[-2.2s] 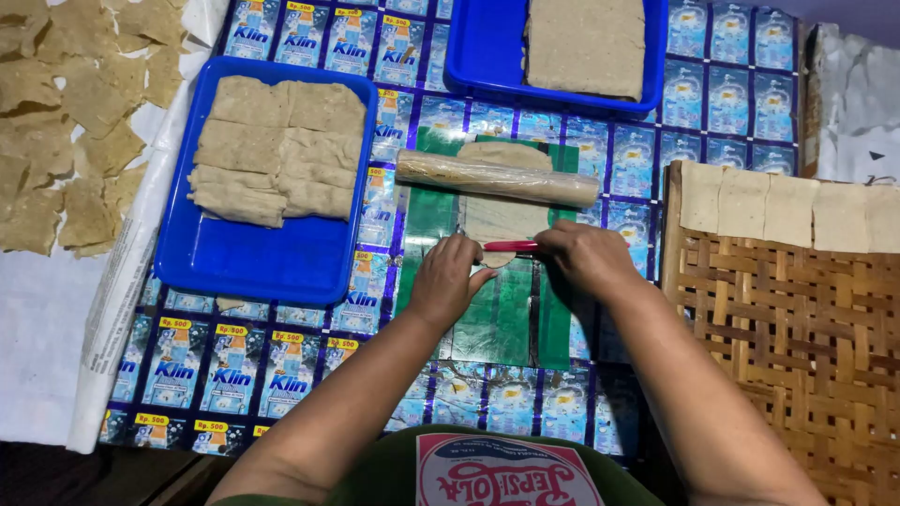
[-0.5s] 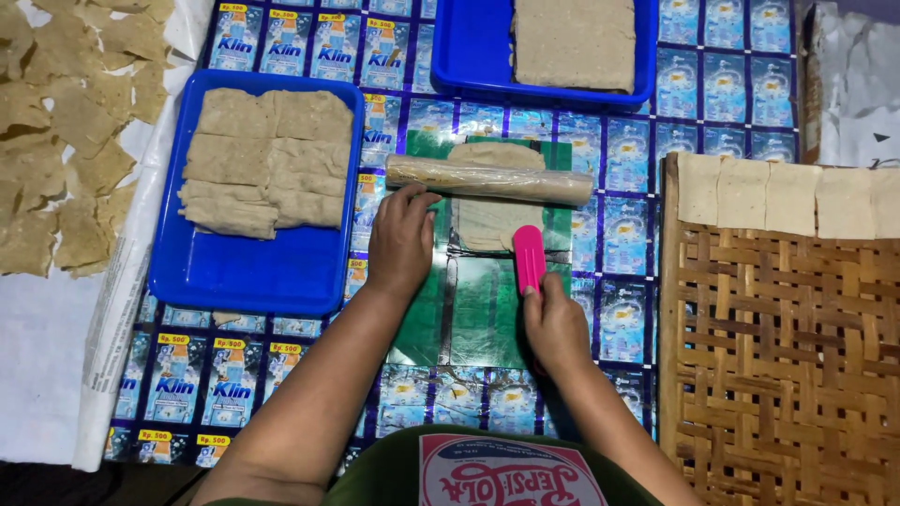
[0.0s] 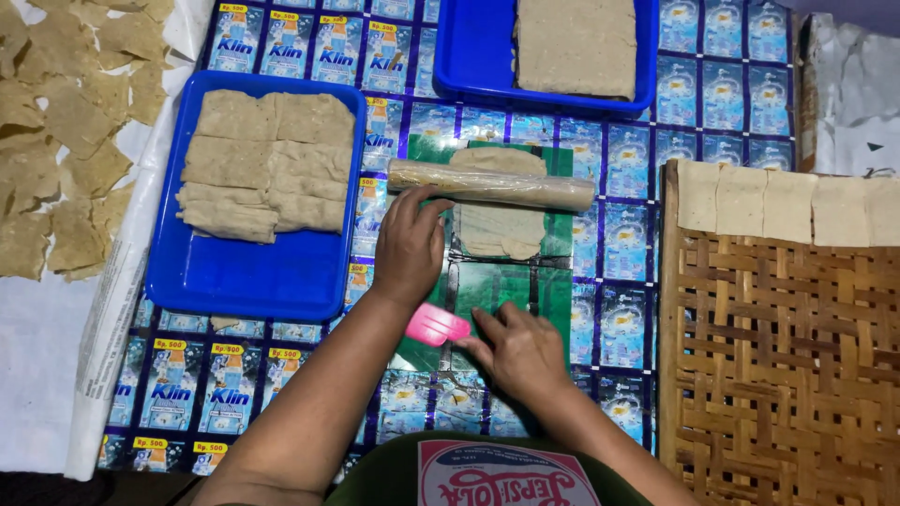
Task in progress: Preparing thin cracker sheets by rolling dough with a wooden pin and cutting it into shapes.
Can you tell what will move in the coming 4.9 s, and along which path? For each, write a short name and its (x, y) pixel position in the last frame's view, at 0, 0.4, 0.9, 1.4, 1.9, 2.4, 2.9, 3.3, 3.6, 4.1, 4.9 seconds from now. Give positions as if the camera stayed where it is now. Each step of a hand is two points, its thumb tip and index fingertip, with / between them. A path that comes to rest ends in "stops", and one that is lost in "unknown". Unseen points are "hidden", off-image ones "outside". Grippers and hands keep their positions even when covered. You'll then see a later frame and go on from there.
wooden rolling pin: (491, 184) (504, 192) (495, 233) (495, 229) (499, 240) (503, 181) (501, 176) (495, 206) (495, 238) (497, 200) (489, 147)
left hand: (438, 218)/(451, 204) (455, 203)/(460, 165) (462, 216)/(450, 184) (460, 217)/(448, 185) (455, 235)/(452, 194) (461, 102)/(447, 61) (451, 114)/(445, 70) (453, 198)/(447, 160) (448, 260)/(445, 219) (459, 193)/(451, 153) (456, 91)/(431, 48)
right hand: (467, 338)/(478, 318) (558, 218)/(550, 177) (524, 251)/(551, 199) (521, 237)/(549, 191) (528, 251)/(568, 205) (545, 118)/(571, 75) (539, 124)/(566, 78) (531, 205)/(558, 163) (531, 266)/(560, 223) (539, 195)/(567, 156) (518, 136)/(525, 124)

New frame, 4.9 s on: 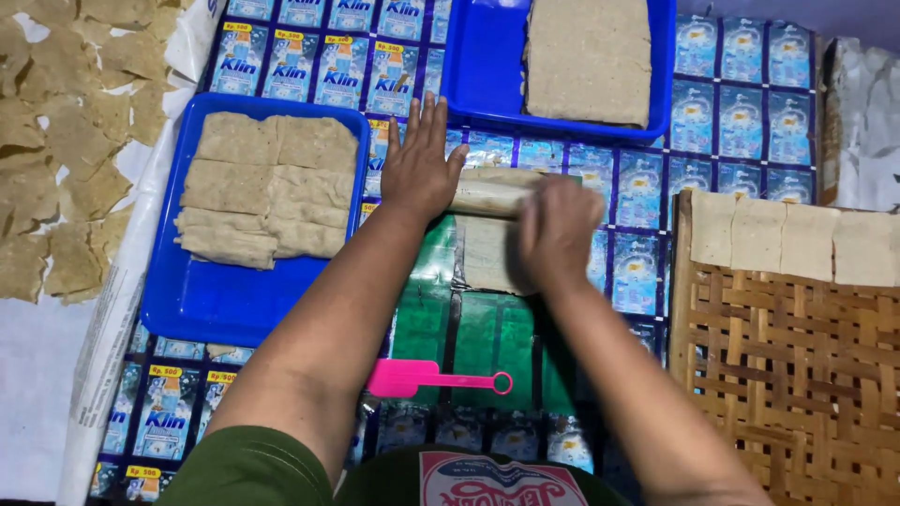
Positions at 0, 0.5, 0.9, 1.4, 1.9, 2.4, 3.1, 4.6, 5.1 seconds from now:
wooden rolling pin: (495, 200) (495, 268) (410, 272) (404, 283) (401, 270) stops
pink plastic spatula: (439, 379) (428, 405) (455, 422) (610, 300) (596, 267) (562, 260) (503, 254) (502, 308) (566, 349)
left hand: (462, 146)/(437, 101) (447, 271)/(453, 236) (412, 321)/(399, 281) (409, 319)/(419, 297) stops
right hand: (527, 201)/(534, 189) (432, 405)/(421, 379) (466, 430)/(459, 404) (603, 292)/(603, 289) (585, 264)/(589, 264) (550, 256)/(555, 254) (492, 252)/(495, 248) (499, 304)/(499, 297) (564, 330)/(576, 329)

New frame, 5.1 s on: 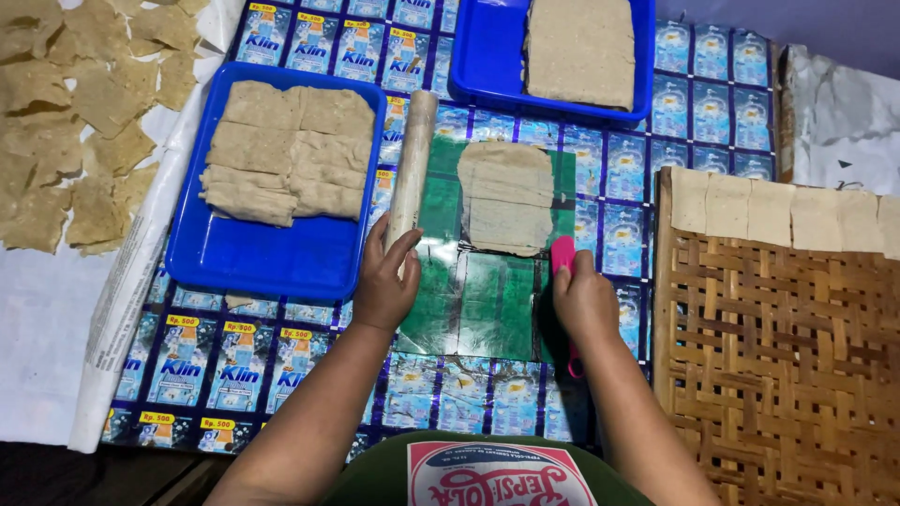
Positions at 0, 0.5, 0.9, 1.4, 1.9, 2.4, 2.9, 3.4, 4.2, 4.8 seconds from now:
wooden rolling pin: (409, 183) (409, 183) (411, 183) (410, 183) (412, 186) (389, 180) stops
pink plastic spatula: (565, 284) (545, 275) (542, 246) (601, 284) (590, 227) (588, 255) (573, 229) (575, 247) (591, 245) (591, 245)
cut rectangular dough piece: (508, 224) (508, 224) (508, 224) (508, 224) (508, 224) (508, 224) (520, 215) (478, 202) (453, 198) (518, 212)
thin dough scrap strip: hidden hidden hidden hidden hidden (510, 224) (510, 224) (510, 224) (436, 249) (473, 266)
left hand: (412, 254)/(423, 231) (412, 253)/(423, 232) (414, 254)/(424, 232) (415, 252)/(425, 230) (417, 251)/(431, 230) (468, 245)/(475, 225) (537, 252)/(510, 209) (464, 189)/(462, 188) (430, 175)/(430, 179) (509, 179)/(510, 178)
right hand: (562, 271)/(574, 272) (541, 267)/(551, 264) (541, 239)/(552, 233) (593, 288)/(577, 263) (592, 228)/(589, 219) (582, 253)/(561, 242) (549, 222)/(554, 221) (569, 250)/(556, 231) (448, 259)/(450, 248) (570, 212)/(522, 205)

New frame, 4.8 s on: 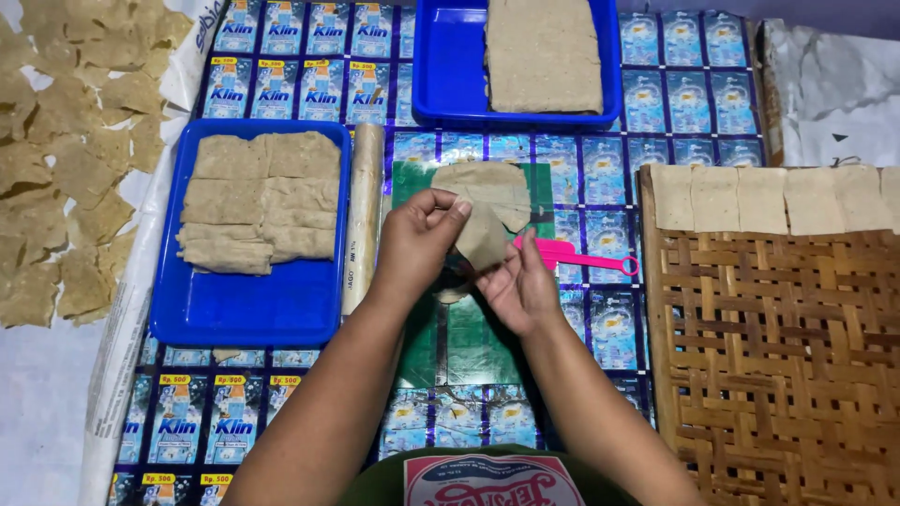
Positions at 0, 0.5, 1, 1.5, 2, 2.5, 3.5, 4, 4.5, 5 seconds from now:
cut rectangular dough piece: (481, 238) (619, 297) outside outside outside outside outside outside outside outside
left hand: (462, 209)/(464, 208) (587, 264)/(586, 285) (691, 355)/(683, 349) (704, 343)/(692, 344) (706, 340)/(695, 340) (708, 340)/(697, 339) (705, 335)/(691, 338) (704, 335)/(692, 337) (684, 334)/(682, 339) (474, 325)/(474, 321)
right hand: (534, 230)/(488, 229) (689, 301)/(676, 295) outside outside outside outside outside outside (868, 283)/(864, 279) (549, 308)/(553, 281)

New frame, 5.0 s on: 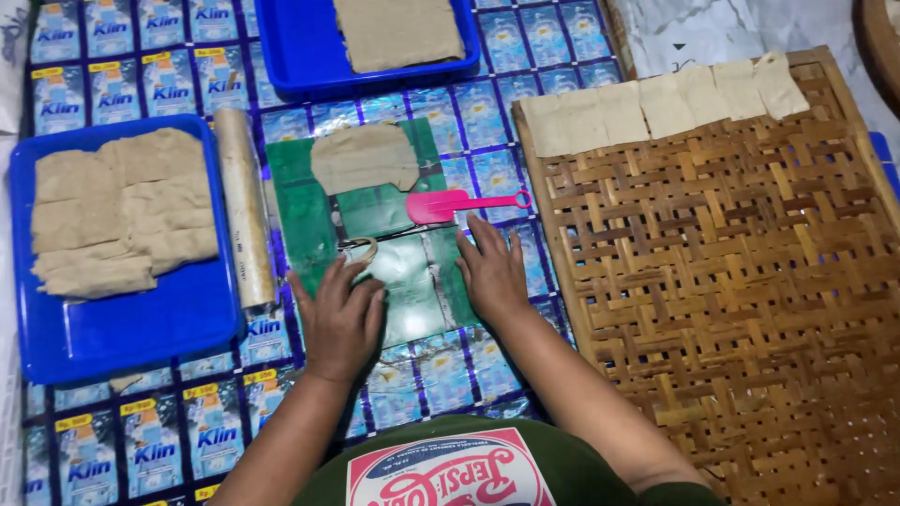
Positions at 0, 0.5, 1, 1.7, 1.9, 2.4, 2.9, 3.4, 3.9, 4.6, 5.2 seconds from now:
pink plastic spatula: (464, 204) (461, 204) (419, 242) (464, 197) (437, 183) (437, 174) (335, 232) (317, 198) (334, 173) (426, 165) (396, 122)
rolled dough sheet: (364, 157) (364, 157) (364, 157) (364, 157) (368, 168) (345, 164) (345, 164) (341, 161) (355, 153) (362, 157) (346, 155)
thin dough scrap strip: (364, 254) (364, 254) (350, 261) (320, 200) stops
left hand: (382, 290)/(381, 286) (308, 304)/(304, 284) (307, 306)/(304, 284) (307, 305)/(303, 282) (306, 306)/(302, 282) (304, 308)/(301, 283) (304, 310)/(300, 283) (303, 312)/(293, 284) (303, 313)/(293, 284) (303, 302)/(302, 274) (303, 141)/(311, 123)
right hand: (459, 261)/(458, 234) (469, 229)/(454, 198) (414, 246)/(393, 243) (447, 195)/(448, 194) (424, 195)/(423, 170) (431, 185)/(430, 163) (342, 255)/(320, 226) (317, 213)/(307, 176) (338, 195)/(320, 160) (429, 170)/(437, 166) (395, 130)/(409, 129)

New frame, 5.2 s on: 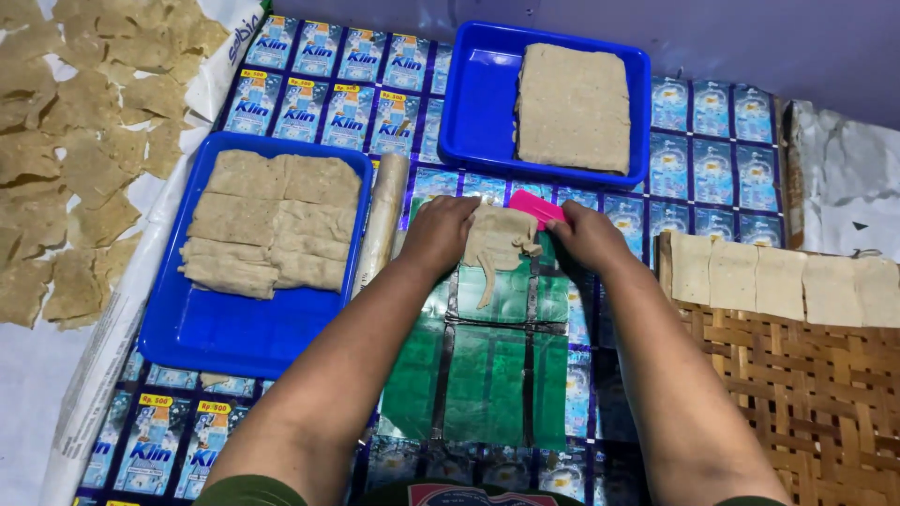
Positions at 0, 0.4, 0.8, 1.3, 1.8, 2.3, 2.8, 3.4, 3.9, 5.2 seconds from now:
wooden rolling pin: (378, 232) (378, 232) (387, 252) (431, 306) (503, 267) (505, 256) (505, 258) (501, 280) (503, 297) (489, 308)
pink plastic spatula: (555, 219) (546, 254) (619, 360) (617, 391) (616, 378) stops
rolled dough sheet: (499, 236) (496, 253) (507, 263) stops
left hand: (469, 217)/(480, 201) (464, 276)/(478, 259) (390, 299)/(383, 258) (393, 365)/(384, 322) (477, 284)/(477, 248) (463, 231)/(452, 234) (456, 233)/(450, 224) (457, 266)/(452, 235) (468, 294)/(462, 261) (442, 312)/(439, 273)
right hand: (552, 226)/(563, 226) (555, 268)/(560, 261) (619, 383)/(627, 345) (617, 373)/(612, 342) (564, 247)/(580, 259) (552, 230)/(561, 240) (556, 239)/(561, 233) (546, 267)/(558, 232) (541, 292)/(563, 254) (532, 308)/(551, 266)

